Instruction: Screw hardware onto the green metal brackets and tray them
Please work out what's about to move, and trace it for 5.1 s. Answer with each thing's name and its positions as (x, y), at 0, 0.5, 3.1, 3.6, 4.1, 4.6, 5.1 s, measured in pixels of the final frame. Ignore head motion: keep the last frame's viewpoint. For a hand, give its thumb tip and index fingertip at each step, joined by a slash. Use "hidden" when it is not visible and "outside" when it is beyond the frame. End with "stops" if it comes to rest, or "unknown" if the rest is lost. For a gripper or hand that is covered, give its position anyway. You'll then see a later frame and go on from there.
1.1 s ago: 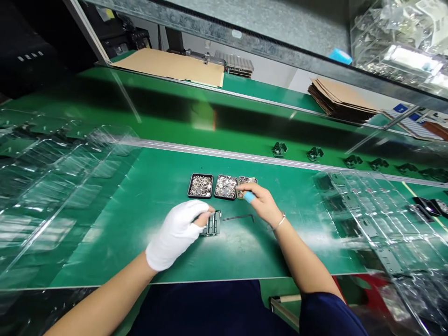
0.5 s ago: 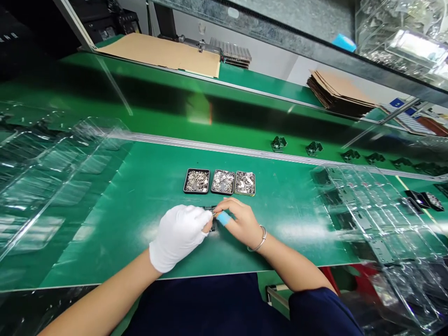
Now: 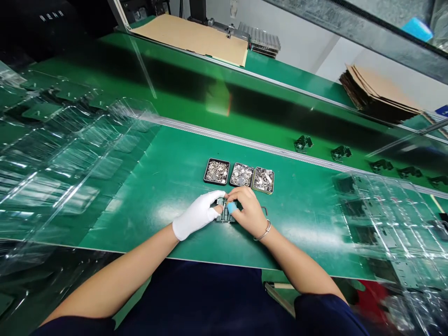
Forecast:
green metal bracket: (225, 212) (226, 212) (271, 134) stops
green metal bracket: hidden hidden hidden hidden (134, 87) (232, 220) (225, 217)

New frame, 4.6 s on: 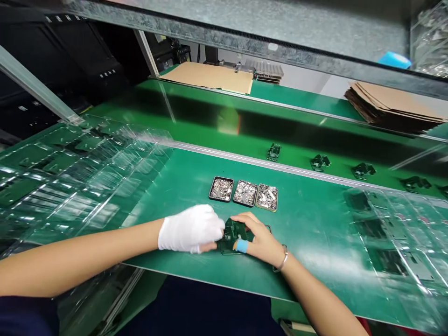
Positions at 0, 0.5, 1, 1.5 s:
left hand: (220, 236)/(213, 234) (221, 191)/(218, 192) (221, 190)/(220, 191) (222, 185)/(219, 188)
right hand: (230, 245)/(228, 219) (238, 230)/(236, 212) (239, 227)/(234, 212) (241, 225)/(236, 213)

